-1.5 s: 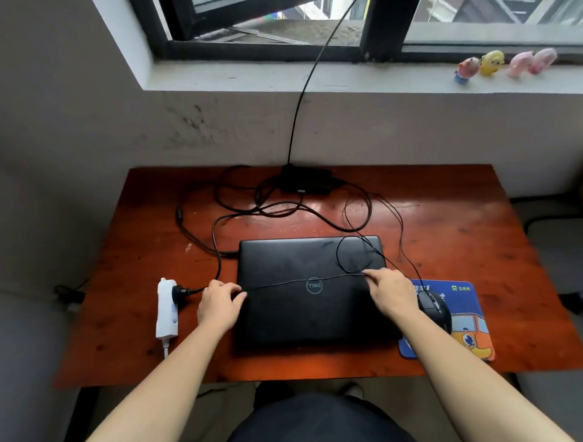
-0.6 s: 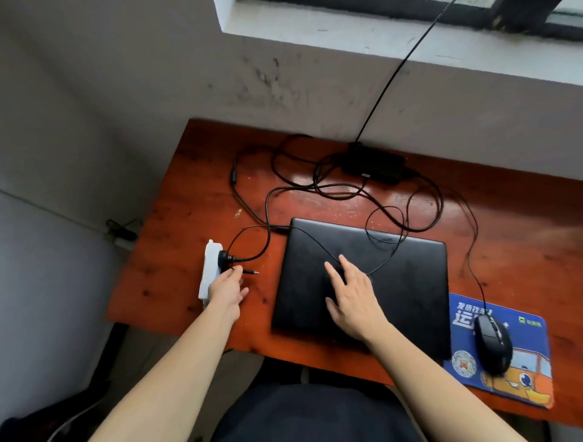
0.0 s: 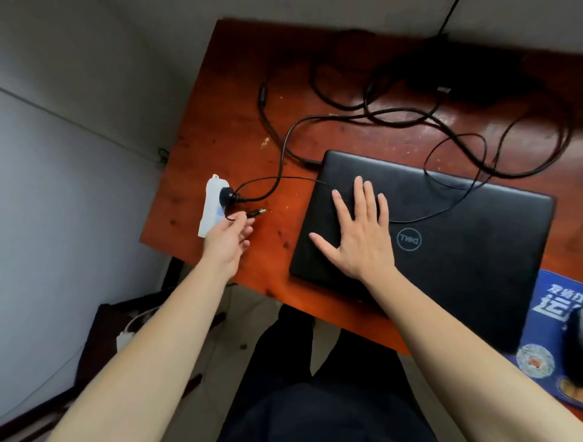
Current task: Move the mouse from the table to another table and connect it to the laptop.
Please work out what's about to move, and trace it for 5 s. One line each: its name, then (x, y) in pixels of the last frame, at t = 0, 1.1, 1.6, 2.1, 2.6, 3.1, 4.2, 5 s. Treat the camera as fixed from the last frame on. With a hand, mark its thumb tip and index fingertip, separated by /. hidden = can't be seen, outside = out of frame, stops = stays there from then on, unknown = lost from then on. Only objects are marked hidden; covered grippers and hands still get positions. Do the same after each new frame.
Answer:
black mouse cable with USB plug: (256, 213) (288, 214) (296, 218) (293, 213) (293, 215) (304, 200) (301, 212) (299, 217)
left hand: (242, 213)/(248, 214) (278, 214)/(282, 205) (289, 220)/(290, 213) (284, 210)/(285, 204) (279, 213)/(288, 211) (290, 204)/(297, 195) (288, 210)/(296, 204) (288, 216)/(295, 209)
right hand: (316, 231)/(341, 192) (330, 220)/(338, 198) (330, 221)/(337, 202) stops

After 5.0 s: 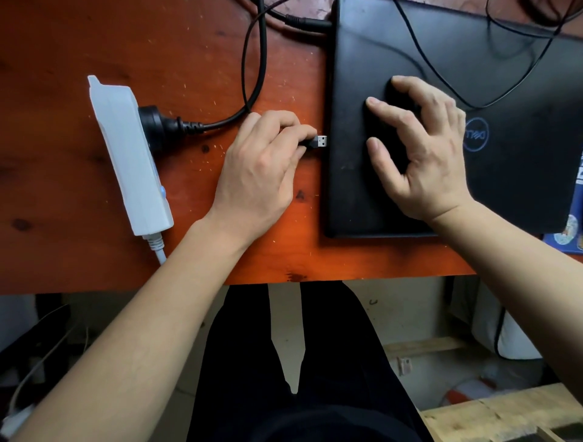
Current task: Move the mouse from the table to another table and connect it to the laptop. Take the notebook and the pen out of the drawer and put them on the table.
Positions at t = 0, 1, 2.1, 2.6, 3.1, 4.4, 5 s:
black mouse cable with USB plug: (316, 141) (316, 141) (332, 146) hidden hidden hidden hidden
left hand: (295, 143)/(302, 127) (303, 141)/(300, 129) (298, 183)/(242, 141) unknown

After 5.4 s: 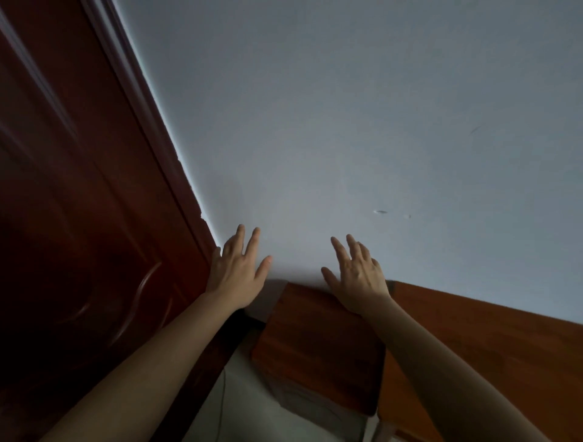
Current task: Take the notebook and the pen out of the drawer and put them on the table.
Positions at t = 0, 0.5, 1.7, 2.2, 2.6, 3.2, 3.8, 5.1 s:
wooden drawer: (310, 397) (310, 397) (303, 385) (301, 383) (301, 392) (290, 395) (270, 369) (270, 369)
gray ring-bound notebook: hidden hidden hidden hidden (305, 390) (305, 390) (310, 396) (314, 422)
black and clear pen: hidden hidden hidden hidden hidden (272, 378) (275, 378) (266, 408)
left hand: (268, 256)/(253, 229) (267, 272)/(265, 250) (267, 359)/(263, 359) (265, 361)/(262, 357) (261, 382)/(256, 390) (256, 400)/(252, 401) (284, 400)/(283, 377) (260, 387)/(249, 394)
right hand: (323, 265)/(337, 234) (311, 305)/(336, 286) (342, 418)/(363, 418) (345, 418)/(359, 418) outside outside (327, 416)/(332, 412) (331, 431)/(332, 438)

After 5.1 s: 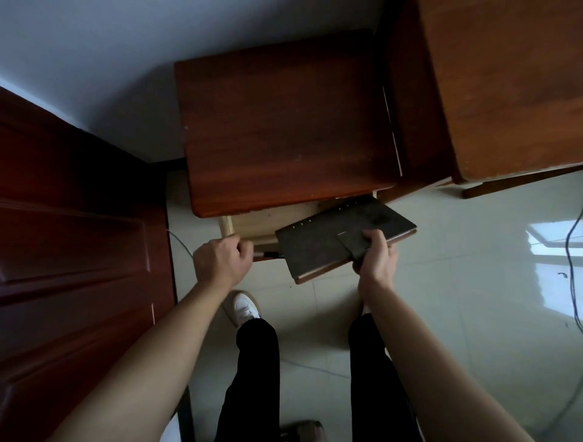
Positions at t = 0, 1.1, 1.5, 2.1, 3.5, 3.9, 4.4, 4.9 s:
wooden drawer: (264, 230) (264, 230) (264, 230) (304, 228) (294, 205) stops
gray ring-bound notebook: (344, 237) (326, 150) (328, 150) (328, 149) (328, 149) (328, 150) (327, 150) (330, 177)
black and clear pen: (262, 254) (243, 177) (246, 171) (242, 171) (232, 158) (239, 163) (237, 169) (229, 168)
left hand: (242, 242)/(232, 258) (229, 204)/(223, 203) (242, 199)/(232, 198) (254, 259)/(263, 254) (241, 180)/(230, 180) (234, 186)/(229, 185) (231, 190)/(227, 191) (225, 188)/(224, 186)
right hand: (365, 232)/(366, 237) (341, 163)/(344, 174) (345, 178)/(346, 204) (335, 244)/(332, 239) (327, 165)/(340, 186) (331, 184)/(338, 194) (348, 164)/(350, 193) (344, 203)/(344, 206)

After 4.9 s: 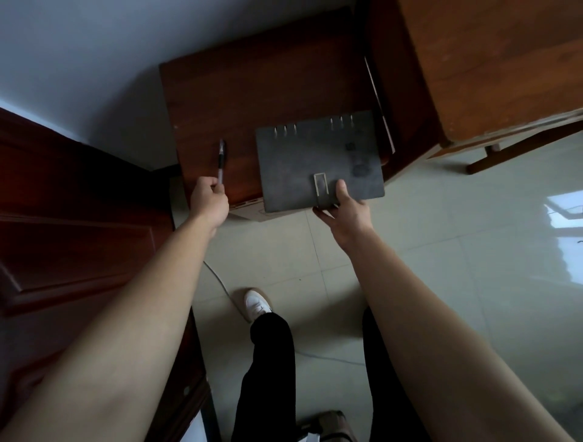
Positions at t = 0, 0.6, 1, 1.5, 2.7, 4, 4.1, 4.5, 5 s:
gray ring-bound notebook: (320, 161) (323, 189) outside outside hidden hidden hidden hidden hidden
black and clear pen: (220, 164) (206, 134) outside outside hidden hidden hidden hidden hidden
left hand: (218, 183)/(217, 182) (214, 153)/(228, 167) (337, 104)/(415, 70) unknown
right hand: (335, 185)/(337, 189) (380, 159)/(366, 160) outside unknown

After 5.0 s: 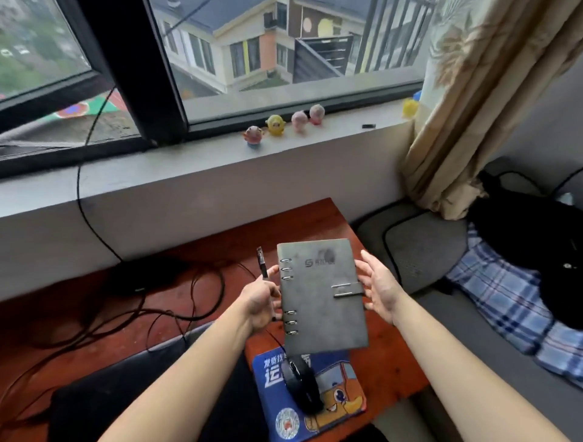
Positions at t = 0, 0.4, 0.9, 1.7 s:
gray ring-bound notebook: (322, 295) (331, 266) (335, 262) (329, 266)
black and clear pen: (263, 269) (279, 254) (286, 260) (298, 275)
left hand: (278, 302)/(286, 270) (299, 279)/(298, 253) (305, 277)/(296, 262) (304, 291)/(290, 281)
right hand: (358, 254)/(348, 261) (357, 226)/(347, 234) (348, 230)/(339, 236) (341, 311)/(331, 275)

